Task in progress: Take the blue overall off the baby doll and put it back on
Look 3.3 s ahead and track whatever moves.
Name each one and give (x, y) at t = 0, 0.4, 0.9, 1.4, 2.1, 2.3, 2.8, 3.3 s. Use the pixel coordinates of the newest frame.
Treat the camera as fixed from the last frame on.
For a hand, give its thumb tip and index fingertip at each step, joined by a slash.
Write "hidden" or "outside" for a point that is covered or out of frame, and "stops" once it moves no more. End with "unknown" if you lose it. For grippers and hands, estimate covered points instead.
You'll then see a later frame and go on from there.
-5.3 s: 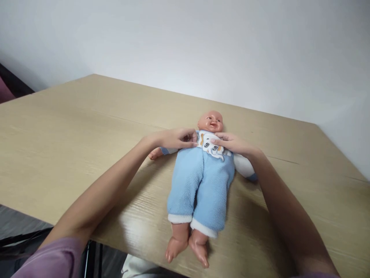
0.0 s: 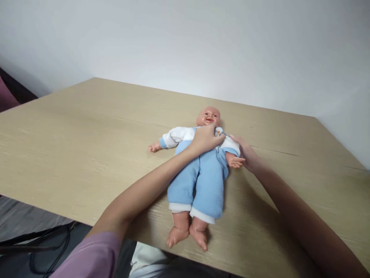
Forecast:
left hand: (222, 134)/(216, 134) (225, 134)/(217, 135) (224, 135)/(217, 134) (219, 132)/(214, 131) (225, 137)/(223, 134) (235, 153)/(230, 149) (230, 150)/(227, 149) (234, 158)/(239, 144)
right hand: (230, 137)/(227, 140) (241, 155)/(239, 152) (249, 162)/(252, 155) (245, 166)/(252, 153) (233, 160)/(229, 157) (233, 151)/(231, 159) (245, 162)/(250, 154) (244, 162)/(253, 153)

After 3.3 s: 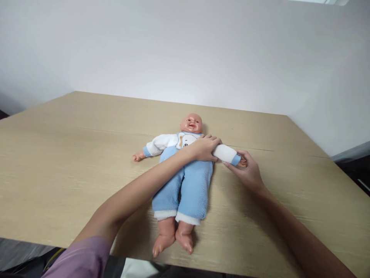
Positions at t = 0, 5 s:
right hand: (225, 163)/(233, 153) (207, 176)/(207, 177)

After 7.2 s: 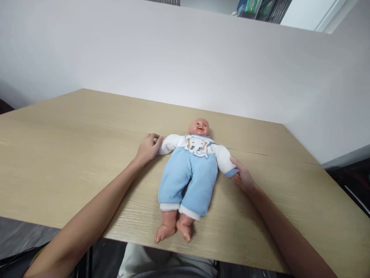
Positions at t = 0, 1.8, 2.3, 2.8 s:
baby doll in white clothes: (192, 166) hidden outside outside
blue fleece overall: (190, 177) hidden hidden outside
left hand: (163, 137)/(162, 139) outside/(150, 267) outside outside

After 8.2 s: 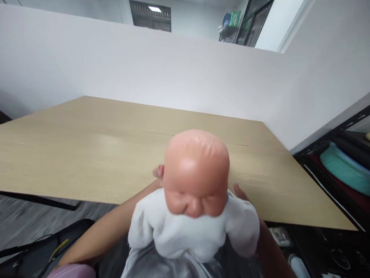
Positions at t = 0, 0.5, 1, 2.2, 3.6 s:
baby doll in white clothes: (194, 228) (190, 180) (189, 160) (187, 150) (187, 150)

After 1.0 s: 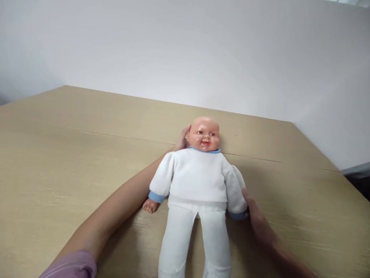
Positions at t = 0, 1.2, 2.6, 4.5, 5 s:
baby doll in white clothes: (198, 197) (195, 179) (195, 177) (198, 191) (198, 191)
left hand: (189, 124)/(207, 129) (192, 122)/(204, 130) (194, 124)/(202, 129) outside/(186, 267) outside

